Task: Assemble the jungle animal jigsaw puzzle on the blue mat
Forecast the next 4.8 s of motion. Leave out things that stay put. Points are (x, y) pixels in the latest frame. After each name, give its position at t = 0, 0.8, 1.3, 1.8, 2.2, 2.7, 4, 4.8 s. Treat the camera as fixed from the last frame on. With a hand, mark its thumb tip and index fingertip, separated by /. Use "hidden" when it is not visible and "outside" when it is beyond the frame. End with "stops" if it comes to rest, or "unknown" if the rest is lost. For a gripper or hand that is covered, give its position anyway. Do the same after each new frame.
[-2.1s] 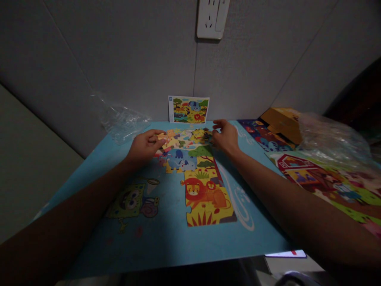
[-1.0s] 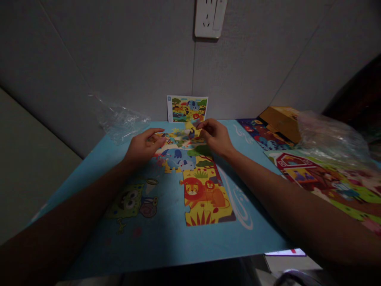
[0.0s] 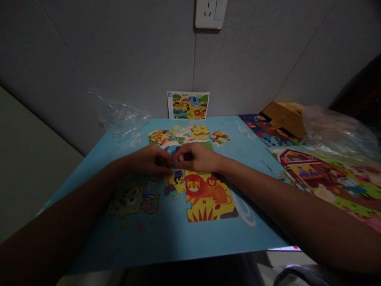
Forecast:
yellow puzzle piece with black bird: (176, 180) (178, 181) (160, 172) (154, 168) (151, 166) (146, 160) (147, 163) (147, 163)
left hand: (172, 174)/(168, 174) (173, 198)/(173, 173) (152, 184)/(159, 169) (145, 177)/(151, 166) (141, 174)/(145, 164) (137, 169)/(143, 160) (155, 137)/(149, 134) (158, 137)/(155, 139)
right hand: (176, 168)/(174, 167) (185, 142)/(185, 144) (206, 123)/(204, 125) (224, 130)/(223, 127) (226, 129)/(228, 126) (213, 139)/(225, 138) (216, 135)/(223, 135) (215, 132)/(222, 127)

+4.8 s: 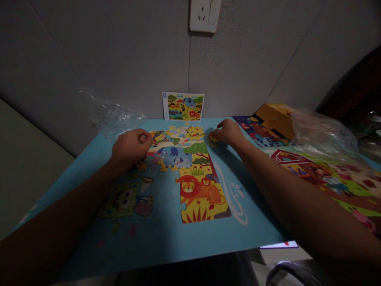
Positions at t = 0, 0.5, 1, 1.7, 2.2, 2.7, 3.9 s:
yellow puzzle piece with brown animal: (213, 138) (175, 168) (168, 184) (157, 165) (151, 165) stops
left hand: (153, 138)/(150, 140) (169, 161)/(162, 164) (169, 177)/(167, 168) (151, 176)/(155, 155) (146, 176)/(155, 149) (144, 172)/(148, 153) (140, 172)/(153, 152)
right hand: (209, 133)/(216, 128) (170, 153)/(179, 157) (173, 155)/(180, 160) stops

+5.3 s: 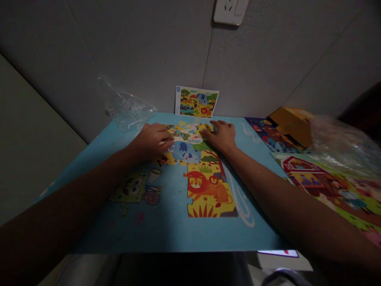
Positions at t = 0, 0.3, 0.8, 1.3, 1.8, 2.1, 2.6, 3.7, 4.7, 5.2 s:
yellow puzzle piece with grass tuft: (204, 129) (204, 128) (205, 125) (177, 129) (175, 126) (176, 129) hidden hidden hidden hidden
green and yellow puzzle piece: hidden hidden hidden (202, 130) (207, 130) (213, 123) (182, 135) (188, 137) (192, 134) hidden
left hand: (171, 141)/(170, 141) (148, 121)/(145, 111) (154, 124)/(154, 114) (176, 140)/(173, 120) (174, 139)/(170, 119) (174, 141)/(171, 121) (170, 135)/(178, 133) (183, 146)/(187, 128) (169, 140)/(166, 128) (167, 139)/(165, 127)
right hand: (204, 130)/(207, 124) (203, 132)/(208, 126) (201, 131)/(212, 113) (190, 137)/(197, 110) (201, 135)/(207, 119) (214, 122)/(212, 123) (186, 144)/(186, 127) (190, 132)/(192, 127) (182, 144)/(187, 139) (177, 166)/(172, 147)

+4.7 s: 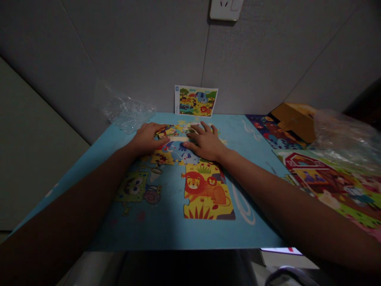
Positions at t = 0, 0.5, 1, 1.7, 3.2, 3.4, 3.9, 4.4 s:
assembled puzzle section with lions: (206, 189) (207, 189) (216, 185) stops
yellow and purple puzzle piece: (161, 133) (160, 134) (169, 130) (179, 133) (181, 141) (185, 140) (179, 135) (181, 133)
left hand: (169, 139)/(167, 128) (167, 139)/(165, 127) (172, 141)/(172, 114) (173, 132)/(174, 121) (173, 165)/(176, 132) (176, 165)/(179, 134) (177, 135)/(178, 122) (175, 133)/(176, 122)
right hand: (182, 144)/(187, 138) (177, 165)/(173, 147) (180, 149)/(181, 120) (184, 143)/(182, 122) (181, 148)/(181, 136) (184, 147)/(185, 136) (185, 142)/(180, 125) (184, 142)/(185, 127)

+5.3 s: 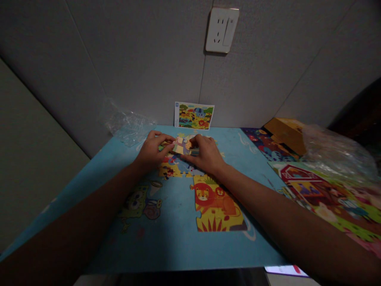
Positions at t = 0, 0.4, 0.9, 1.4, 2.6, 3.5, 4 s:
assembled puzzle section with lions: (215, 201) (215, 201) (215, 201) (215, 201) (215, 201) (224, 202) (225, 202)
yellow and purple puzzle piece: (182, 145) (183, 145) (194, 141) hidden hidden hidden hidden
puzzle piece with orange animal: hidden hidden (170, 144) (169, 145) (173, 159) (173, 160) (167, 161)
left hand: (172, 145)/(174, 140) (172, 145)/(173, 143) (173, 152)/(167, 141) (173, 152)/(165, 143) (157, 170)/(156, 169) (169, 154)/(171, 150) (169, 165)/(161, 163)
right hand: (182, 156)/(189, 146) (182, 156)/(188, 145) (196, 144)/(203, 142) (190, 146)/(190, 144) (186, 155)/(191, 158) (180, 157)/(184, 162) (183, 157)/(177, 152)

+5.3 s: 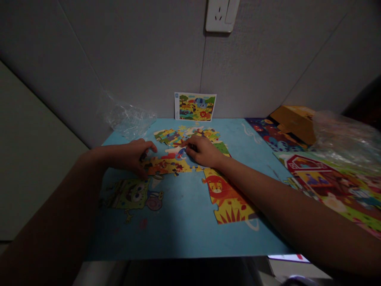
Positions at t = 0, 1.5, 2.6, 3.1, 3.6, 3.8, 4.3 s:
puzzle piece with orange animal: (154, 166) (161, 166) (163, 167) (162, 166) (159, 168) stops
left hand: (144, 176)/(155, 154) (159, 172)/(159, 162) (164, 172)/(158, 164) (163, 174)/(159, 163) (166, 169)/(159, 160) (170, 142)/(161, 126) (169, 142)/(167, 134)

